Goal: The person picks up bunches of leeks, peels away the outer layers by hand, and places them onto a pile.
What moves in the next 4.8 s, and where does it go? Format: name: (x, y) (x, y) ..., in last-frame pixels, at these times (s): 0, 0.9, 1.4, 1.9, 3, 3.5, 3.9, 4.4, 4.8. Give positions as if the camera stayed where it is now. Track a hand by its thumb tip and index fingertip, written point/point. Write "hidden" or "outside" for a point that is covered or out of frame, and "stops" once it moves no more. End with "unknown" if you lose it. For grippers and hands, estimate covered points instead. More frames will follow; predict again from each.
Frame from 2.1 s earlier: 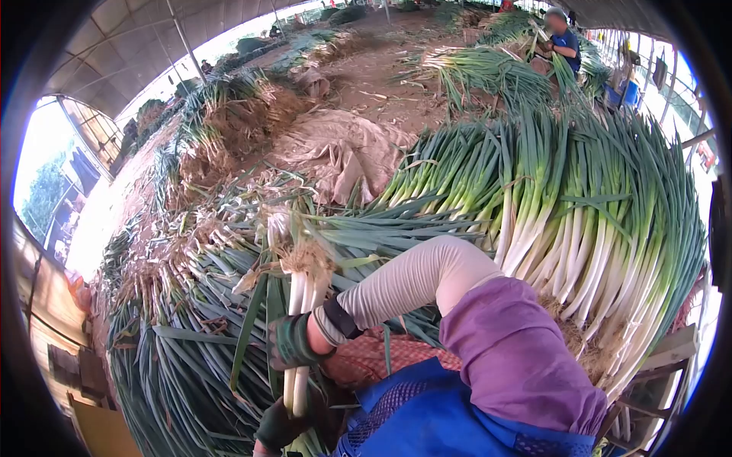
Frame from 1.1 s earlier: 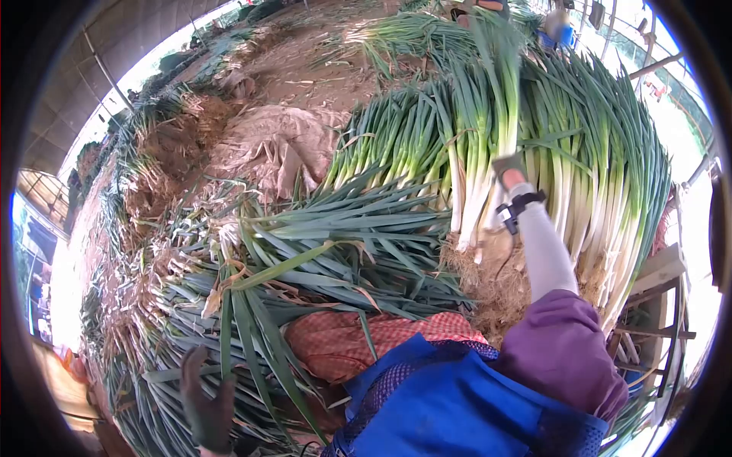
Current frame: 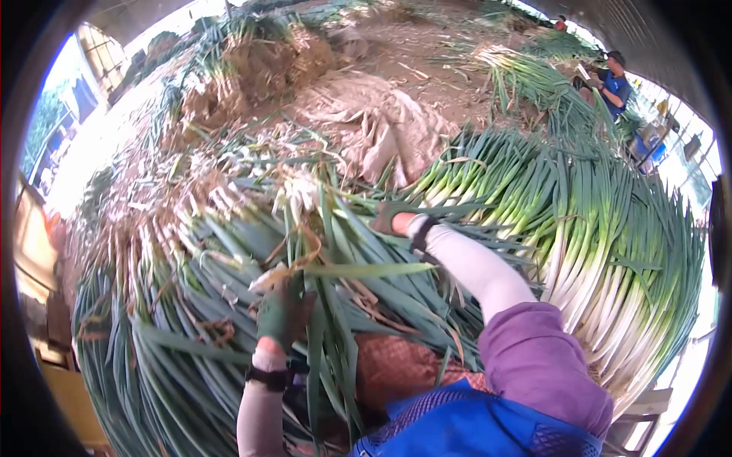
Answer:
bunch of leeks: (326, 268) (322, 229) (329, 240) (353, 337) (357, 329) (338, 350) (242, 375) (155, 451) hidden
left hand: (310, 295)/(294, 277) (319, 255)/(301, 252) (296, 268)/(294, 253) (283, 448)/(283, 428) (295, 395)/(282, 381) (272, 397)/(273, 382) (197, 336)/(168, 288) (67, 377)/(61, 349) unknown
right hand: (373, 225)/(381, 215) (343, 218)/(351, 212) (341, 225)/(336, 219) (385, 298)/(384, 313) (389, 257)/(393, 262) (366, 239)/(362, 244) (193, 344)/(195, 339) outside/(234, 447) outside

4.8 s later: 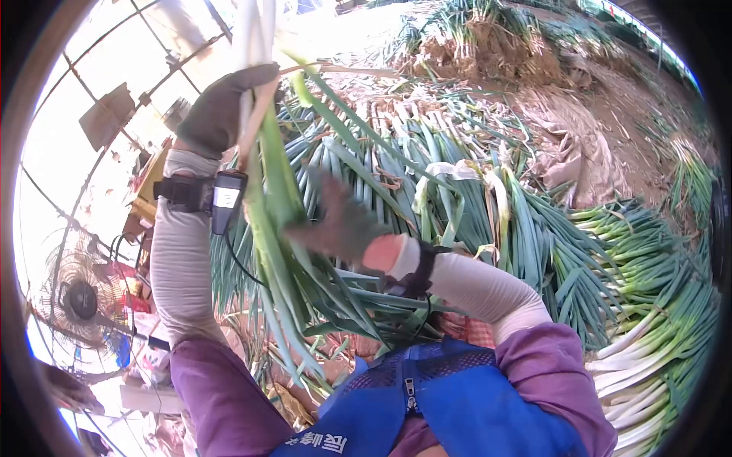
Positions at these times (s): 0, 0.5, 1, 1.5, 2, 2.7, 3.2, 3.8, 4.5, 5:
bunch of leeks: (269, 171) (315, 181) (223, 181) (245, 213) (358, 244) (403, 270) (393, 275) (382, 261) (375, 253) (367, 262)
left hand: (259, 89)/(271, 73) (319, 132)/(333, 108) (222, 127)/(233, 110) (255, 194)/(277, 179) (375, 230)/(388, 223) (427, 259)/(432, 252) (412, 273)/(417, 261) (389, 231)/(411, 234) (391, 240)/(401, 231) (374, 245)/(391, 232)
right hand: (295, 227)/(305, 181) (345, 177)/(343, 172) (498, 21)/(477, 10) (431, 107)/(376, 68) (476, 102)/(469, 95) (460, 178)/(458, 164) (559, 137)/(548, 139) (429, 222)/(422, 206) (444, 228)/(432, 223) (482, 203)/(470, 190)

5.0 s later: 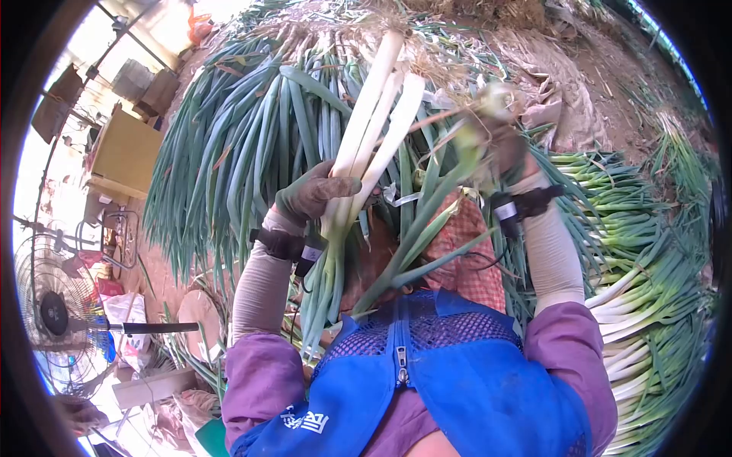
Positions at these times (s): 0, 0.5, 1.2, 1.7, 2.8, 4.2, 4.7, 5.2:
bunch of leeks: (343, 206) (342, 196) (335, 193) (423, 143) (620, 320) hidden hidden hidden
bunch of leeks: hidden hidden hidden hidden hidden (490, 153) (489, 154) (522, 133)
left hand: (352, 185)/(370, 167) (361, 179)/(364, 175) (357, 184)/(361, 172) (280, 157)/(299, 127) (356, 164)/(372, 158) (410, 174)/(415, 178) (420, 174)/(425, 177) (535, 167)/(533, 154)
right hand: (480, 136)/(466, 120) (603, 255)/(612, 243) (352, 107)/(319, 86) (560, 53)/(526, 27) (595, 356)/(608, 349) (491, 132)/(489, 134) (475, 140)/(478, 136) (518, 91)/(501, 77)

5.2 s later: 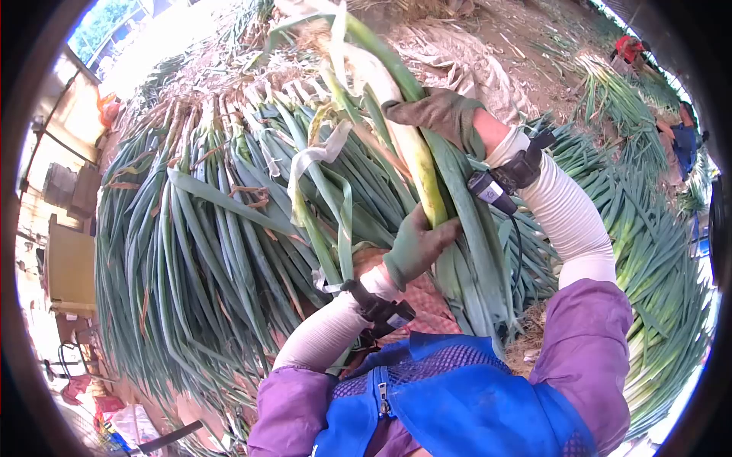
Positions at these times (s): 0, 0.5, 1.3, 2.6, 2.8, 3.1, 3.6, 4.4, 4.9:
bunch of leeks: (432, 183) (396, 257) (330, 294) (377, 336) (339, 352) (212, 353) (150, 388) (115, 452) (264, 334)
left hand: (455, 226)/(451, 202) (338, 249)/(351, 249) (267, 260)/(300, 245) (365, 320)/(378, 307) (308, 329)/(316, 304) (97, 338)/(97, 320) unknown
right hand: (416, 127)/(392, 115) (416, 199)/(403, 205) (361, 306)/(359, 291) (321, 86)/(306, 78) (300, 250)/(288, 245) (435, 142)/(409, 119) (553, 175)/(544, 169) (541, 176)/(534, 181) (419, 204)/(410, 188)

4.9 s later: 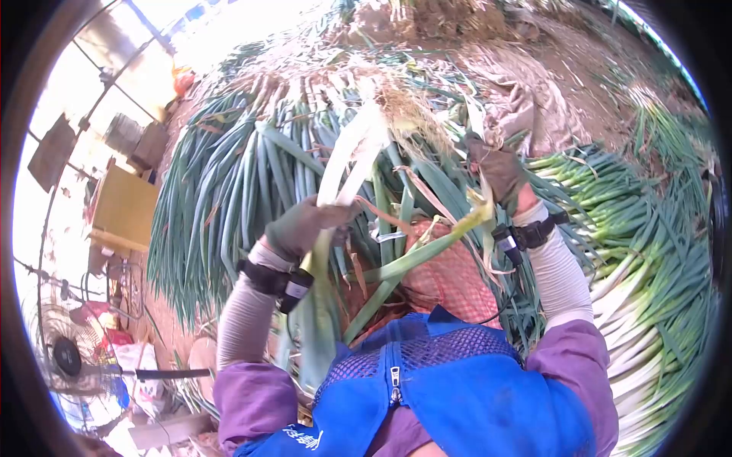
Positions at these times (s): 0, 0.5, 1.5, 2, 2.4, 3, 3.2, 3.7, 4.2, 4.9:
bunch of leeks: (324, 234) (363, 230) (378, 231) (362, 231) (344, 226) (356, 219) (383, 212) (592, 128) (639, 304) (631, 310)
left hand: (343, 224)/(354, 209) (381, 197)/(390, 188) (393, 224)/(390, 206) (377, 221)/(377, 211) (352, 216)/(355, 210) (369, 219)/(373, 215) (388, 226)/(396, 209) (351, 455)/(437, 444) outside (435, 427)/(511, 439)
right hand: (466, 159)/(461, 148) (398, 173)/(416, 160) (480, 151)/(468, 145) (517, 130)/(522, 138) (603, 264)/(608, 256) (364, 178)/(346, 163) (394, 205)/(380, 198) (695, 206)/(699, 178) (618, 317)/(622, 320) (615, 340)/(618, 347)

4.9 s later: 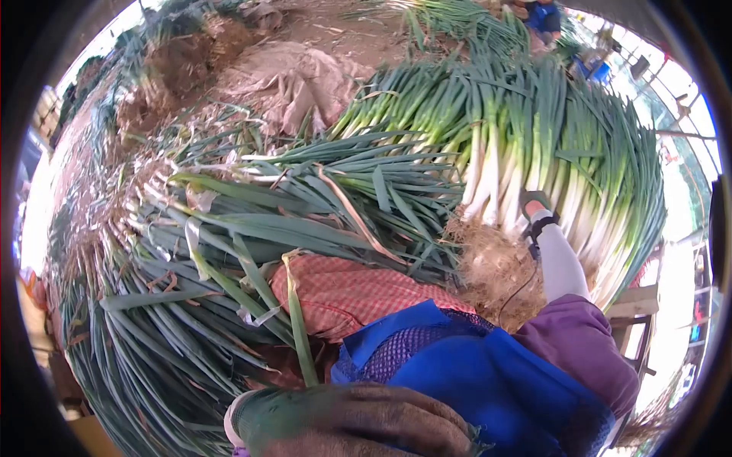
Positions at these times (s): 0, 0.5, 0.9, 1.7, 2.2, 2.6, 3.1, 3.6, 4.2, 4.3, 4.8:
bunch of leeks: hidden hidden (288, 182) (273, 182) (230, 182) (219, 271) (248, 287) (244, 317) (243, 307) (251, 300) (229, 305)
left hand: outside (251, 371)/(269, 336) (236, 306)/(240, 297) (229, 304)/(234, 296) (241, 248)/(237, 229) (204, 278)/(223, 263) (242, 311)/(250, 298) (213, 328)/(218, 316) (214, 315)/(220, 302) (212, 309)/(217, 295) (254, 311)/(242, 284)
right hand: (523, 198)/(531, 199) (366, 160)/(375, 145) (268, 180)/(270, 171) (258, 178)/(262, 167) (200, 189)/(201, 171) (234, 285)/(213, 267) (255, 273)/(256, 254) (239, 280)/(246, 281) (238, 264)/(236, 258) (248, 278)/(246, 280) (166, 280)/(134, 264)

